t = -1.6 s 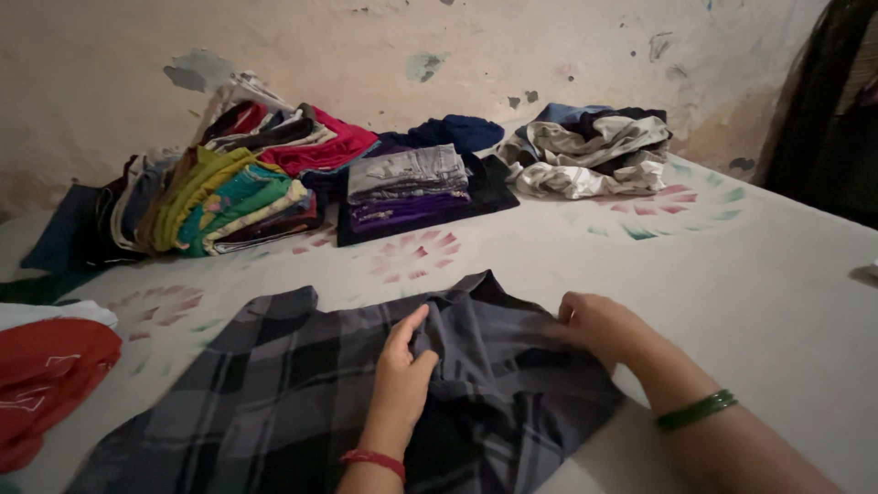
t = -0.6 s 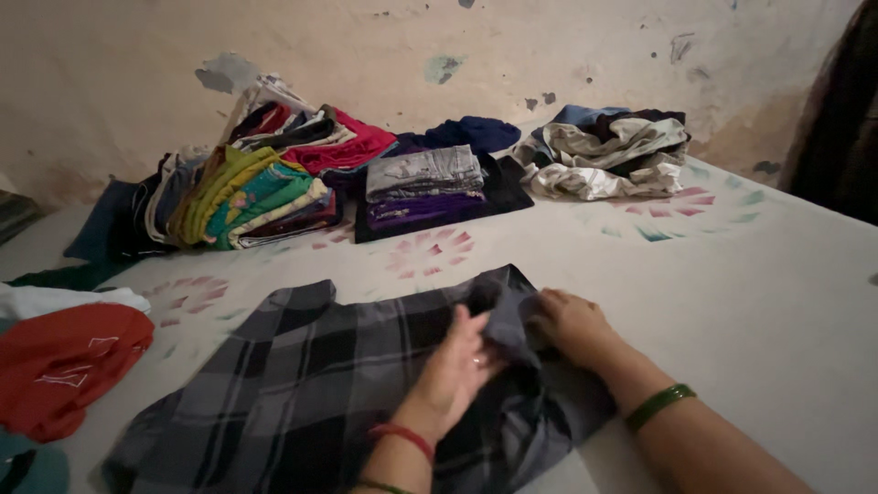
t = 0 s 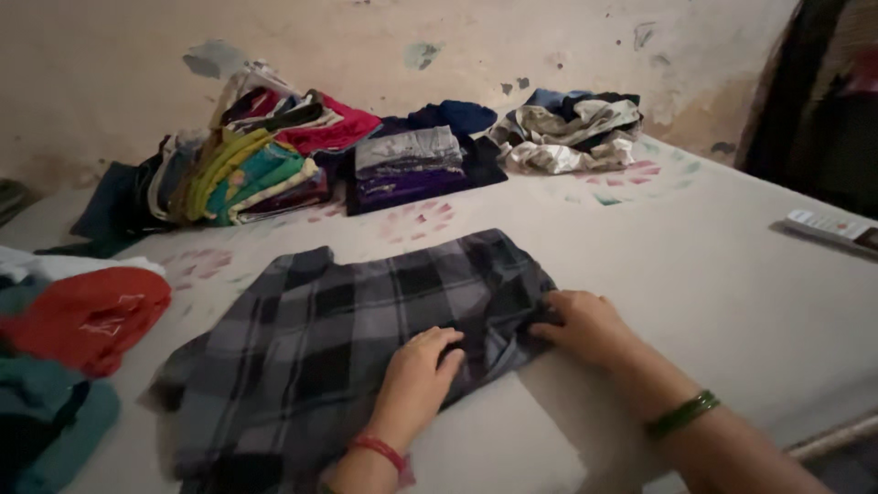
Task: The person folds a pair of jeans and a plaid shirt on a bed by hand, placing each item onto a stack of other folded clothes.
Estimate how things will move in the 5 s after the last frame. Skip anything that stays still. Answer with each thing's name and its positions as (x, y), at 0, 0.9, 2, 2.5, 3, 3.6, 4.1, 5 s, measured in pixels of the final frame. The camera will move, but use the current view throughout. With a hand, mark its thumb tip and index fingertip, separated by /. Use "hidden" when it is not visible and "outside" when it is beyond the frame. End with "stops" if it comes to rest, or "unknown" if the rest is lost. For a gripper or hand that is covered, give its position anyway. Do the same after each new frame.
grey and black plaid shirt: (357, 343) (361, 353) (333, 390) (366, 357) (365, 358) (367, 344) (372, 340) (388, 341)
left hand: (460, 351)/(458, 334) (471, 419)/(475, 401) (165, 444)/(153, 441) (233, 429)/(227, 389) (333, 409)/(313, 356) (432, 314)/(419, 297) (472, 295)/(443, 268) (368, 302)/(340, 283)
right hand: (538, 327)/(540, 307) (597, 357)/(598, 330) (539, 372)/(523, 365) (409, 385)/(412, 352) (447, 376)/(454, 332) (482, 286)/(477, 275) (506, 246)/(511, 238) (474, 277)/(493, 251)

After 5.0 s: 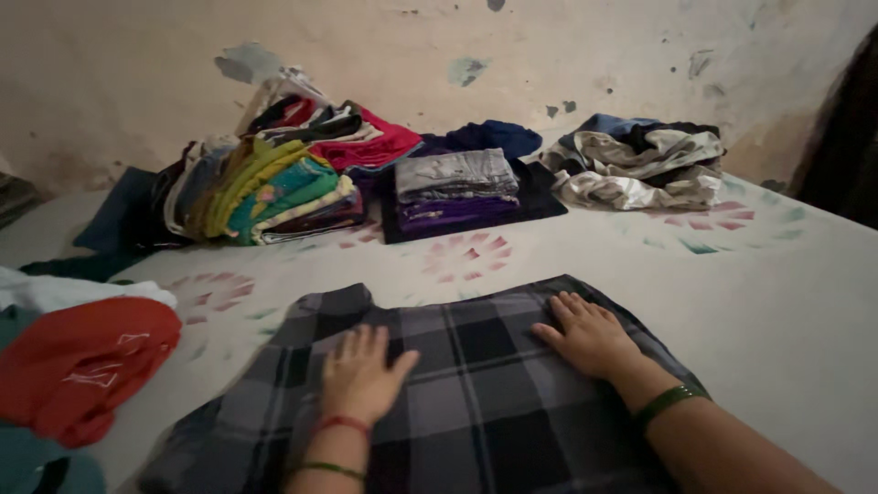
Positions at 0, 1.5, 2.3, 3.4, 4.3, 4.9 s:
grey and black plaid shirt: (432, 401) (432, 392) (435, 414) (412, 443) (409, 446) (421, 389)
left hand: (412, 353)/(377, 325) (410, 341)/(385, 313) (449, 413)/(417, 370) outside/(306, 474) outside (373, 397)/(355, 387)
right hand: (537, 329)/(556, 297) (471, 333)/(473, 304) (533, 375)/(571, 333) (493, 472)/(497, 399) (688, 484)/(635, 430) (640, 342)/(645, 333)

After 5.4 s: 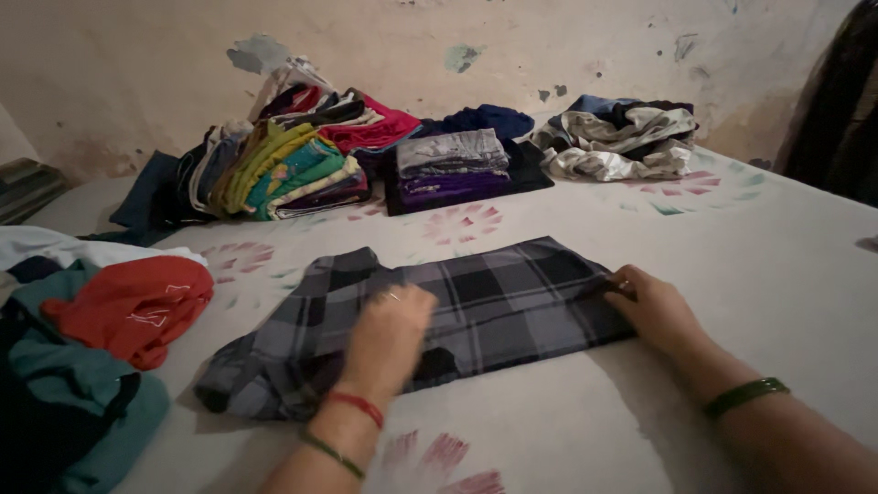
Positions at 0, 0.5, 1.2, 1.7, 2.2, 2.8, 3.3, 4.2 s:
left hand: (417, 320)/(424, 314) (470, 363)/(463, 329) (467, 368)/(461, 336) (247, 370)/(242, 338) (260, 410)/(260, 381) (314, 377)/(331, 348) (293, 374)/(300, 349) (287, 361)/(299, 330)
right hand: (610, 296)/(615, 282) (510, 337)/(518, 289) (581, 332)/(610, 294) (486, 368)/(473, 348) (367, 322)/(379, 304) (363, 325)/(361, 317) (356, 318)/(355, 304) (359, 356)/(349, 341)

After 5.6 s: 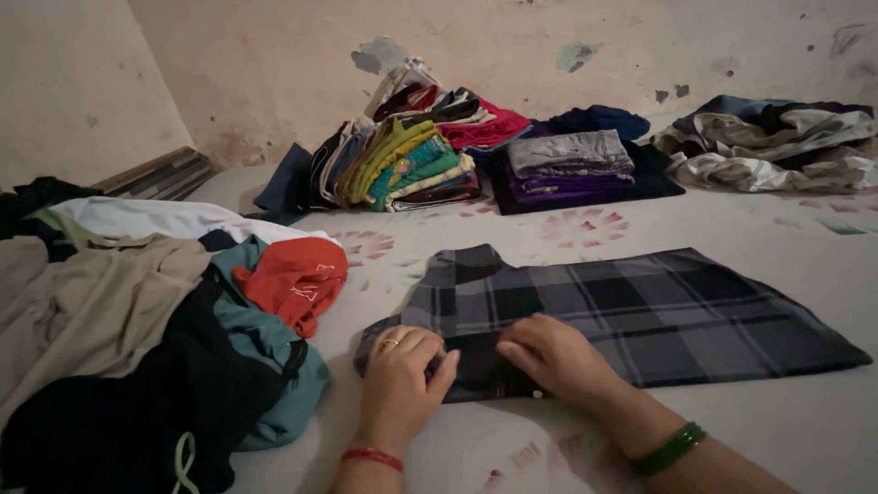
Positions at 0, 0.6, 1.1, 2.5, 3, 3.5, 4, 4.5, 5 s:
grey and black plaid shirt: (597, 325) (591, 322) (570, 321) (557, 337) (562, 342) (563, 343) (557, 346) (554, 341) (593, 343)
left hand: (448, 357)/(440, 351) (446, 365)/(446, 335) (538, 321)/(520, 302) (541, 318)/(536, 313) (580, 303)/(577, 291) (613, 325)/(577, 294) (612, 327)/(581, 295) (467, 316)/(452, 302) (446, 312)/(438, 298)
right hand: (508, 349)/(508, 342) (510, 367)/(499, 335) (639, 309)/(640, 281) (756, 304)/(741, 295) (632, 303)/(636, 271) (667, 312)/(680, 283) (681, 316)/(694, 292) (697, 318)/(684, 304) (522, 294)/(534, 299)

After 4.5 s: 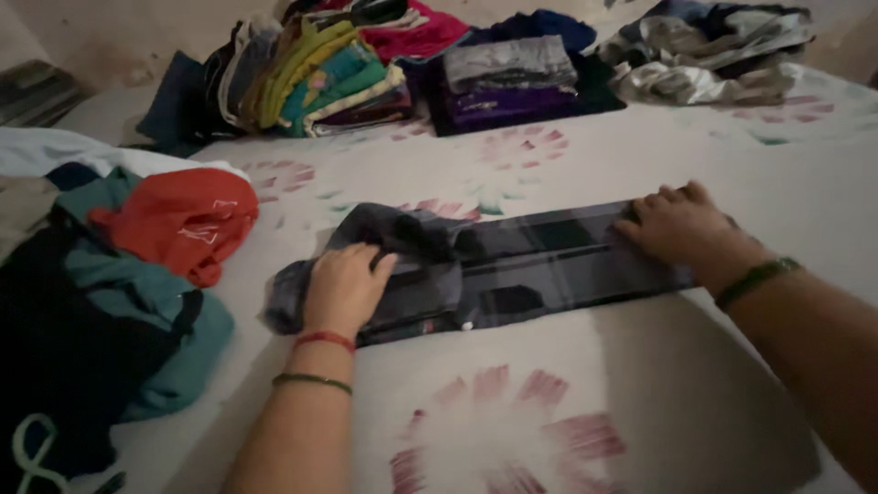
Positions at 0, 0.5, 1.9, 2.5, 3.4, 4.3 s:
grey and black plaid shirt: (487, 272) (526, 271) (518, 277) (508, 272) stops
left hand: (391, 251)/(375, 238) (367, 249)/(359, 234) (341, 273)/(336, 246) (334, 237)/(350, 245) (353, 257)/(343, 226) (345, 278)/(355, 262)
right hand: (630, 238)/(619, 224) (453, 224)/(468, 228) (460, 236)/(453, 230) (447, 309)/(409, 282) (431, 242)/(424, 208) (423, 269)/(423, 250)

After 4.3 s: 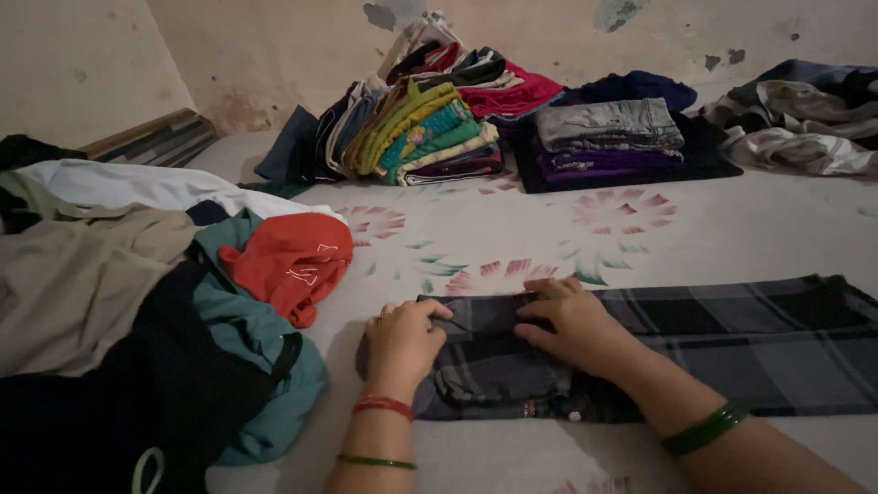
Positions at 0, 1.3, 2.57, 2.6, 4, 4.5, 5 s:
grey and black plaid shirt: (617, 351) (625, 342) (598, 349) (586, 349) (488, 348) (498, 351) (491, 341)
left hand: (437, 332)/(447, 316) (542, 336)/(510, 306) (701, 348)/(640, 299) (681, 325)/(636, 290) (390, 322)/(391, 311) (471, 344)/(451, 308) (459, 376)/(426, 334)
right hand: (522, 333)/(520, 312) (784, 314)/(809, 282) (793, 211)/(774, 212) (765, 212)/(749, 209) (563, 339)/(564, 302) (572, 320)/(592, 286) (593, 345)/(607, 298)

